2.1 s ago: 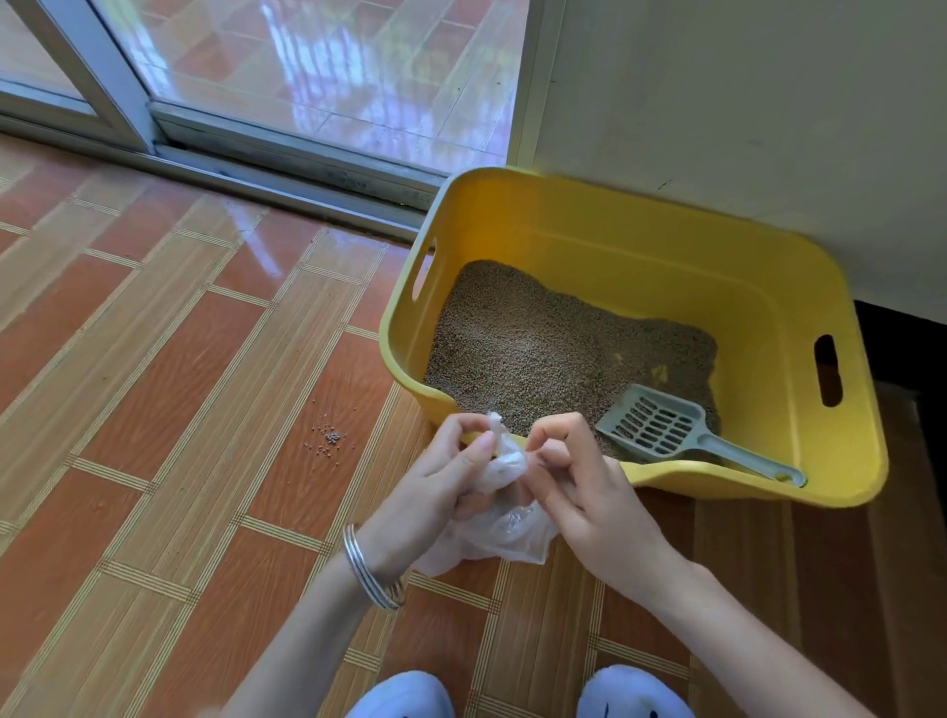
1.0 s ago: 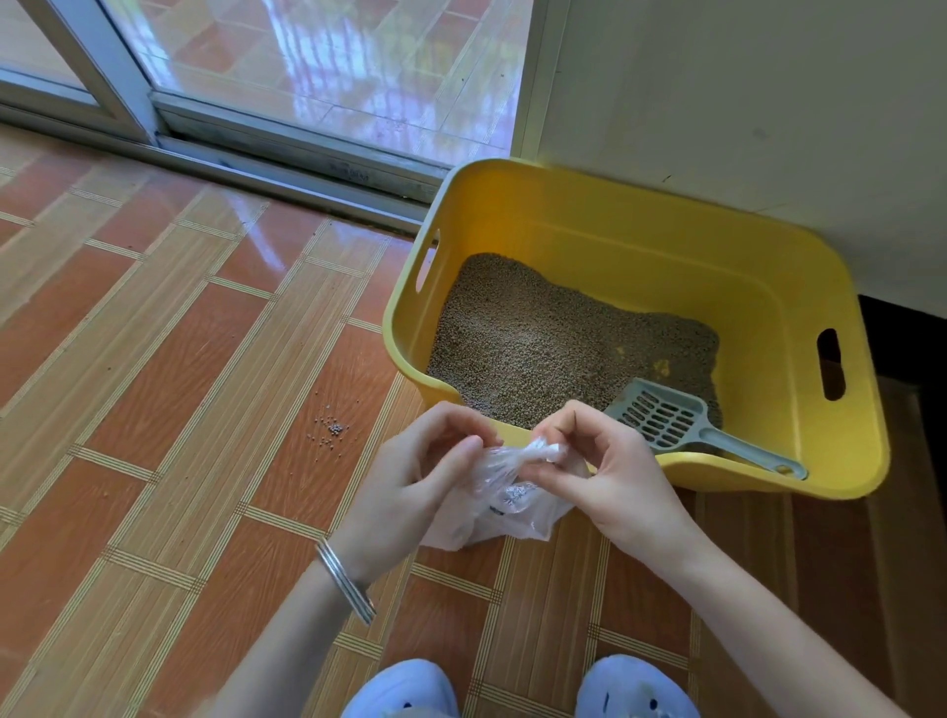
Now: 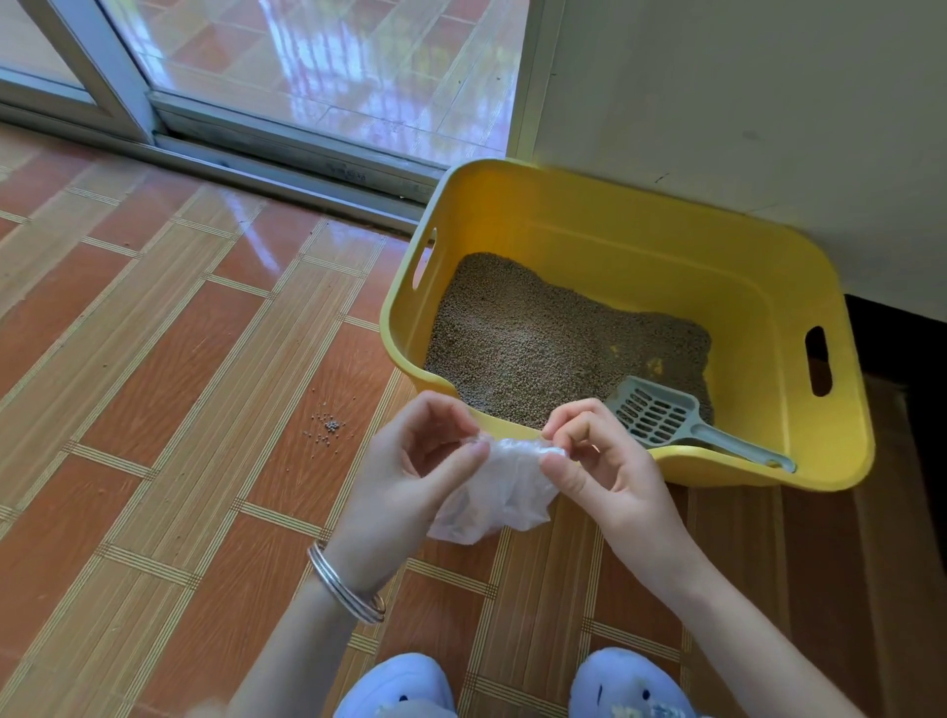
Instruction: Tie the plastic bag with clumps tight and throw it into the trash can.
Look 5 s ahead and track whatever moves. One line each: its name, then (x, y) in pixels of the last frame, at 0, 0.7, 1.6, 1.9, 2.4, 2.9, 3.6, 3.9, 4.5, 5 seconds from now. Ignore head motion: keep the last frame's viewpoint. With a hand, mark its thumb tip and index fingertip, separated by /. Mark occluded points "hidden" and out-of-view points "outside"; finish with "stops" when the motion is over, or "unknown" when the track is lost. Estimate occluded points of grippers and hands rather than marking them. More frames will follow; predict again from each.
small translucent white plastic bag: (499, 486) (479, 513) (492, 516) (536, 452) hidden hidden hidden hidden hidden hidden
left hand: (492, 449)/(477, 436) (371, 484)/(353, 472) (534, 454)/(495, 413) (437, 352)/(433, 339) unknown
right hand: (539, 453)/(552, 463) (623, 492)/(615, 505) (496, 459)/(523, 436) (532, 366)/(521, 369) unknown

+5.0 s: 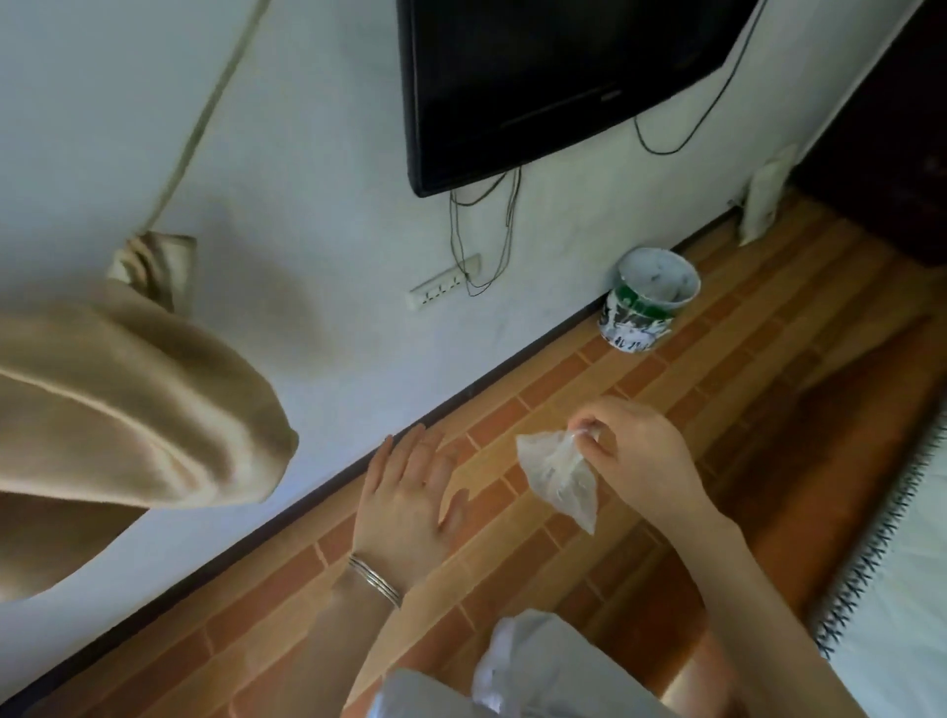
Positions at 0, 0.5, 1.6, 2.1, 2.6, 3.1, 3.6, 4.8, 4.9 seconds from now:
small translucent white plastic bag: (559, 474) (712, 388) (848, 203) (914, 127) (860, 129) (817, 80) (784, 115) (788, 126) (788, 126)
left hand: (458, 492)/(457, 456) (623, 376)/(631, 345) (777, 182)/(753, 200) (806, 174)/(800, 160) (774, 150)/(766, 138) (754, 132)/(746, 124) (750, 128)/(729, 139) (777, 87)/(756, 89) (782, 91)/(764, 84)
right hand: (577, 442)/(575, 433) (730, 376)/(731, 364) (850, 197)/(851, 191) (898, 162)/(899, 152) (848, 134)/(843, 130) (808, 106)/(806, 100) (766, 127)/(764, 127) (803, 75)/(790, 67) (809, 73)/(796, 68)

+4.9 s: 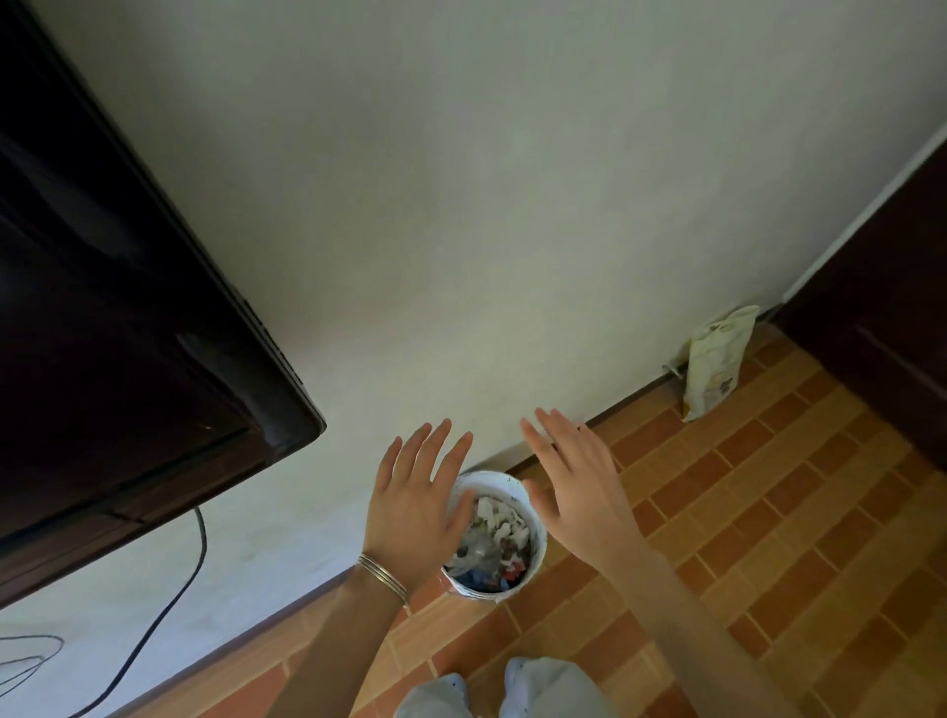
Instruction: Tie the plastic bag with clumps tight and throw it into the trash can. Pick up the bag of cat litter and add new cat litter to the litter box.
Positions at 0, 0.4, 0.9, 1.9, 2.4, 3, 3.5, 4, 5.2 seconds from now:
left hand: (471, 488)/(461, 442) (489, 516)/(492, 475) (551, 515)/(552, 474) (872, 459)/(855, 424) (872, 353)/(859, 334) (918, 274)/(887, 270) outside (916, 258)/(891, 249) (746, 333)/(733, 329)
right hand: (523, 467)/(527, 420) (558, 523)/(565, 472) (645, 533)/(658, 480) outside outside outside outside outside (756, 314)/(746, 305)

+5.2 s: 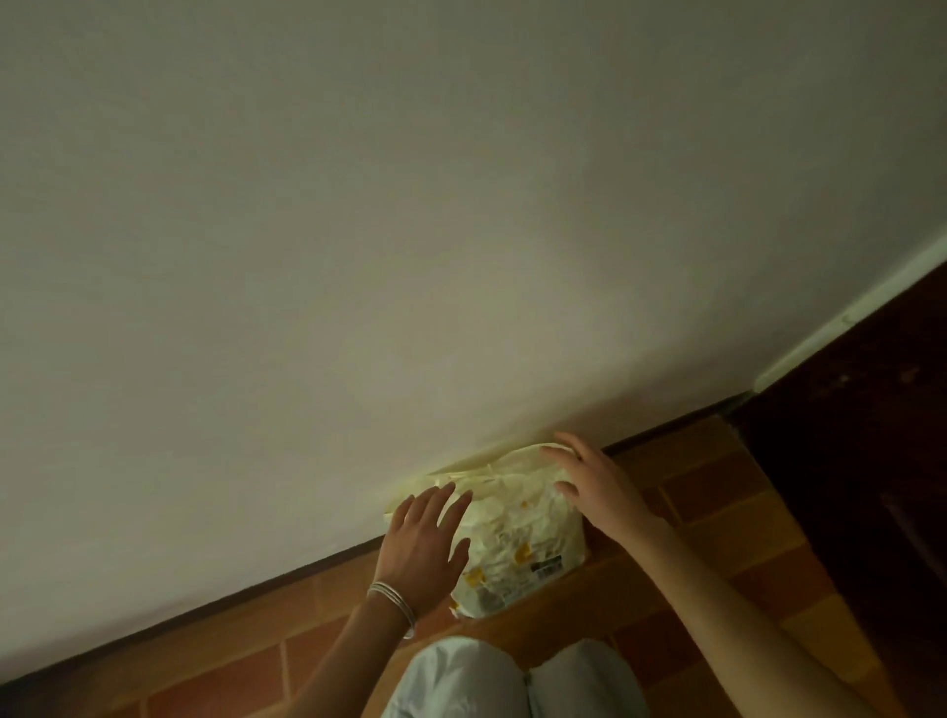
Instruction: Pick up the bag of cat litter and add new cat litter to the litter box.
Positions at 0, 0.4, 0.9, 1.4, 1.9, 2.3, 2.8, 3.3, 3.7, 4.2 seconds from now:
pale yellow cat litter bag: (506, 530) (477, 553) (449, 550) outside hidden hidden hidden hidden hidden hidden
left hand: (468, 547)/(468, 510) (439, 591)/(439, 538) outside/(292, 599) unknown
right hand: (556, 475)/(544, 441) (534, 541)/(531, 532) (558, 569)/(542, 556) unknown

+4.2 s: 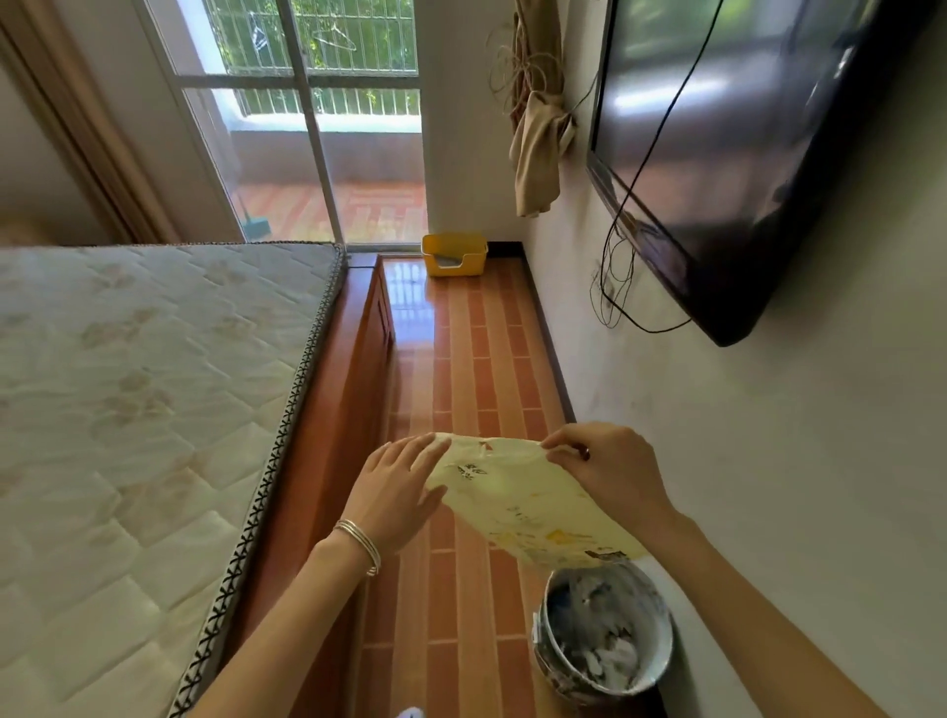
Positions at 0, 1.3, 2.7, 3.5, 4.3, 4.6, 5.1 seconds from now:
pale yellow cat litter bag: (521, 500) (454, 281) (428, 182) (429, 146) (418, 132) (416, 126) (422, 126)
left hand: (440, 489)/(444, 450) (404, 271)/(404, 262) (409, 195)/(407, 183) (418, 149)/(416, 139) (417, 121)/(416, 124) (415, 119)/(414, 121) (413, 134)/(413, 127)
right hand: (547, 450)/(542, 448) (467, 246)/(466, 244) (454, 157)/(450, 149) (444, 134)/(442, 127) (424, 127)/(424, 119) (422, 118)/(422, 116) (424, 113)/(425, 113)

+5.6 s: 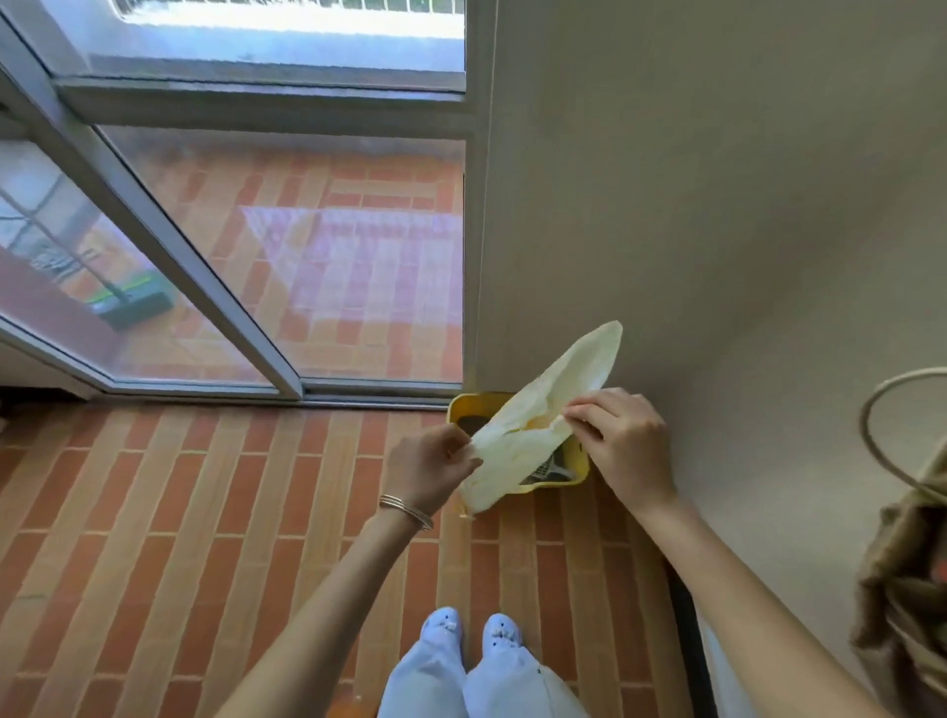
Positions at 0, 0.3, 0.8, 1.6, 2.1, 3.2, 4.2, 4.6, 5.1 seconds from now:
pale yellow cat litter bag: (530, 423) (527, 392) (545, 387) (538, 349) (553, 364) (499, 394) (496, 416) (496, 434) (521, 454)
left hand: (481, 458)/(468, 453) (512, 426)/(499, 423) (526, 400)/(510, 398) (540, 461)/(506, 399) (536, 424)/(522, 423) (497, 443)/(484, 421) (502, 491)/(496, 492) (501, 485)/(494, 486) (509, 486)/(507, 486)
right hand: (569, 418)/(571, 414) (537, 464)/(544, 442) (510, 448)/(514, 445) (554, 365)/(557, 370) (577, 341)/(579, 340) (520, 445)/(522, 448) (521, 452)/(521, 453) (521, 532)/(525, 499) (533, 526)/(525, 518)

